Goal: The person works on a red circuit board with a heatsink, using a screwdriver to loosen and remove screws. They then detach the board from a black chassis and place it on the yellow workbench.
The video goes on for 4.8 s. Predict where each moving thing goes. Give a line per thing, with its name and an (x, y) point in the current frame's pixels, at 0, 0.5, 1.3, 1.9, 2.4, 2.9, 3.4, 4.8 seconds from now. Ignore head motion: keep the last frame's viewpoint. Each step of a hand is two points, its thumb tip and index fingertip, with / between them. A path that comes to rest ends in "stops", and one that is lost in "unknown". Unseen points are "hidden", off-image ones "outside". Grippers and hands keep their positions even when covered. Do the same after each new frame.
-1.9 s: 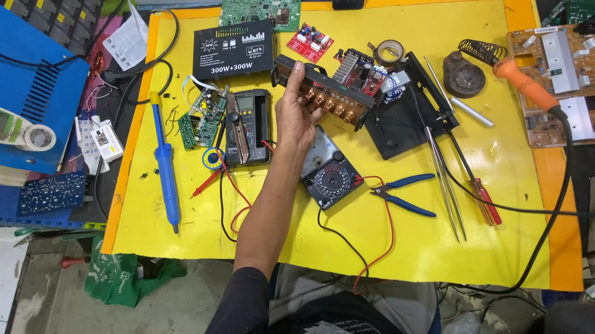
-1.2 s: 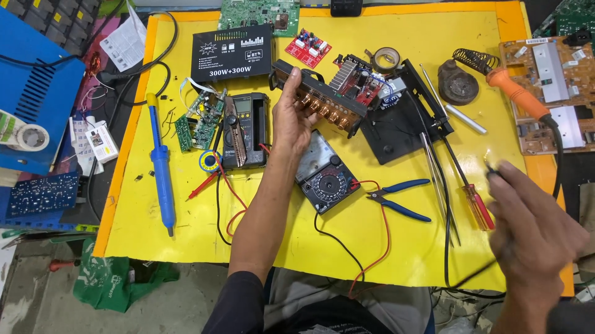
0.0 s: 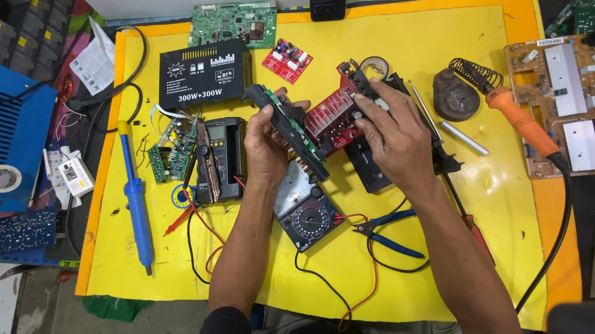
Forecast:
red amplifier board with heatsink and black front panel: (318, 125) (310, 119) (319, 167) (316, 178) (321, 163) (301, 166) (301, 165) (297, 161)
small black IC chip: hidden hidden (245, 126) (269, 111) (304, 88) (336, 173) (326, 155) (312, 155)
left hand: (267, 107)/(284, 91) (256, 101)/(266, 93) (286, 183)/(289, 172) (299, 192)/(296, 172) (276, 172)/(283, 171) (245, 134)/(262, 137) (276, 123)/(272, 122) (293, 160)/(257, 110)
right hand: (359, 115)/(356, 98) (352, 146)/(353, 140) (343, 134)/(342, 107) (269, 126)/(266, 123) (321, 102)/(324, 85) (341, 182)/(342, 165) (333, 163)/(331, 150) (313, 163)/(313, 149)

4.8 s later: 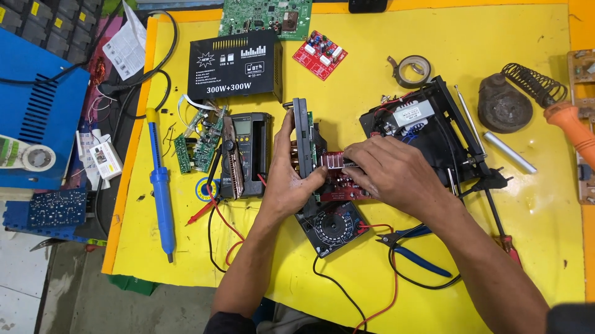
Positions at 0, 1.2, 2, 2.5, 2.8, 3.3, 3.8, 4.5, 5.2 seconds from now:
small black IC chip: (346, 165) hidden (347, 169) (326, 175) (326, 173) (334, 172) hidden hidden hidden
left hand: (324, 167)/(289, 110) (319, 160)/(288, 112) (321, 170)/(287, 119) (315, 170)/(281, 123) stops
right hand: (344, 171)/(346, 156) (346, 175)/(349, 157) (353, 169)/(355, 158) (347, 186)/(339, 172) (342, 177)/(339, 163) (344, 178)/(342, 165) (342, 179)/(342, 167) (344, 176)/(343, 167) (347, 173)/(343, 166)

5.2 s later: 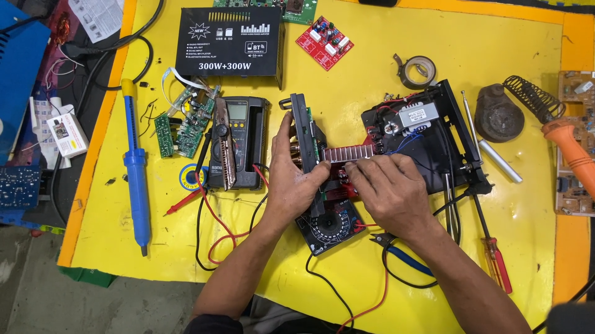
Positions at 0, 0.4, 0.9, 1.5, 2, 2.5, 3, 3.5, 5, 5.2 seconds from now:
roll of dark tape: (418, 71) (418, 71) (418, 71) (418, 71) (418, 71) (418, 71) (418, 71) (416, 71) (386, 66) (386, 66)
left hand: (325, 165)/(285, 113) (324, 165)/(285, 114) (318, 161)/(284, 114) (321, 158)/(296, 121) (316, 153)/(296, 120) (319, 153)/(297, 121) (325, 156)/(297, 119) (322, 151)/(294, 110) (316, 148)/(289, 107) (319, 145)/(291, 104)
right hand: (354, 172)/(350, 164) (353, 172)/(349, 164) (361, 164)/(360, 155) (352, 156)/(351, 138) (350, 159)/(350, 138) (349, 153)/(348, 136) (348, 156)/(350, 134) (439, 56)/(435, 63) (443, 74)/(442, 75) (438, 77)/(442, 72)

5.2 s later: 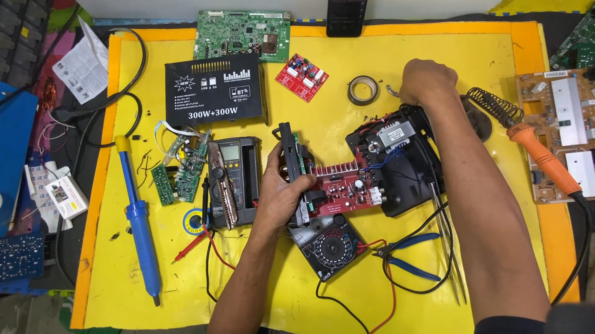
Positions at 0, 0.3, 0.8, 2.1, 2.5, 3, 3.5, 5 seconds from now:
red amplifier board with heatsink and black front panel: (328, 183) (327, 185) (323, 191) (320, 208) (320, 208) (320, 208) (316, 202) (313, 198)
small metal clamp bar: hidden (395, 84) (369, 158) (334, 176) (328, 184) (330, 183) (329, 181) (320, 179)
left hand: (314, 178)/(282, 142) (314, 181)/(281, 142) (309, 183)/(277, 146) (302, 180)/(296, 156) (327, 192)/(326, 183) (326, 188)/(326, 186) (319, 178)/(324, 163) (328, 200)/(323, 166)
right hand: (411, 95)/(414, 90) (394, 85)/(397, 86) (375, 152)/(370, 149) (338, 177)/(335, 160) (333, 185)/(331, 176) (333, 184)/(332, 175) (334, 180)/(335, 176) (329, 184)/(328, 182)

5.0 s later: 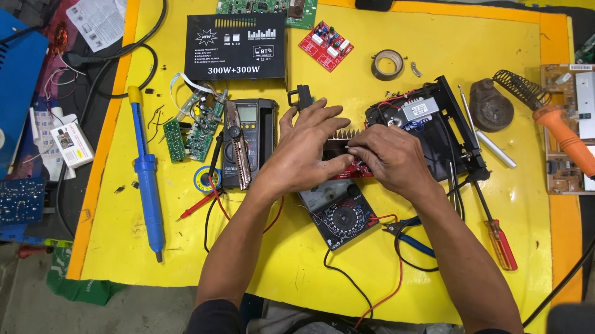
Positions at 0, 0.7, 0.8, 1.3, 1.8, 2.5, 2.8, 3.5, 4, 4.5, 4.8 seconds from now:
red amplifier board with heatsink and black front panel: (338, 153) (345, 158) (346, 159) (346, 160) (347, 160) (346, 160) (350, 157) (356, 159) (358, 160) (352, 154) (344, 152)
small metal clamp bar: (342, 141) (358, 138) (356, 138) (354, 141) (354, 140) (356, 141) (355, 142) stops
left hand: (351, 159)/(348, 126) (335, 139)/(341, 133) (336, 141)/(342, 135) (339, 144)/(347, 134) (342, 145)/(348, 134) (347, 137)/(352, 129) (351, 141)/(355, 120) (346, 155)/(347, 146) (347, 148)/(348, 145) (335, 124)/(321, 95) (335, 129)/(285, 100)
right hand: (352, 146)/(351, 145) (371, 137)/(372, 133) (369, 138)/(370, 135) (363, 143)/(364, 141) (364, 142)/(365, 140) (365, 142)/(365, 139) (359, 145)/(359, 142) stops

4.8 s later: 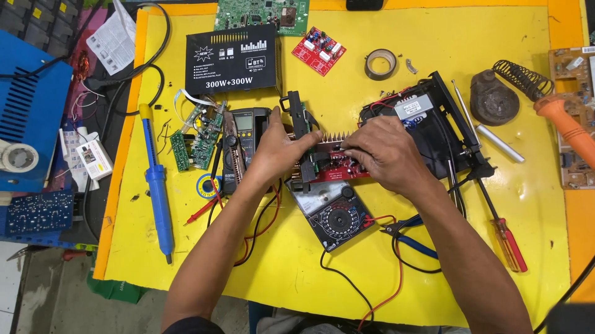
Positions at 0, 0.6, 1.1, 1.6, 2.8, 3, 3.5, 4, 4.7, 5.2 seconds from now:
small metal clamp bar: (338, 149) (350, 155) (343, 162) hidden hidden hidden hidden hidden hidden hidden
left hand: (319, 134)/(274, 109) (324, 141)/(277, 111) (324, 147)/(273, 107) (323, 153)/(274, 112) (328, 159)/(274, 115) (329, 160)/(274, 114) (327, 156)/(275, 113) (328, 153)/(276, 113) stops
right hand: (346, 149)/(344, 145) (357, 156)/(357, 149) (349, 171)/(348, 164) (352, 169)/(348, 163) (359, 167)/(359, 165) (360, 165)/(360, 164) (357, 161)/(357, 161) (356, 159)/(357, 159) (358, 163)/(359, 162) (359, 166)/(357, 163)

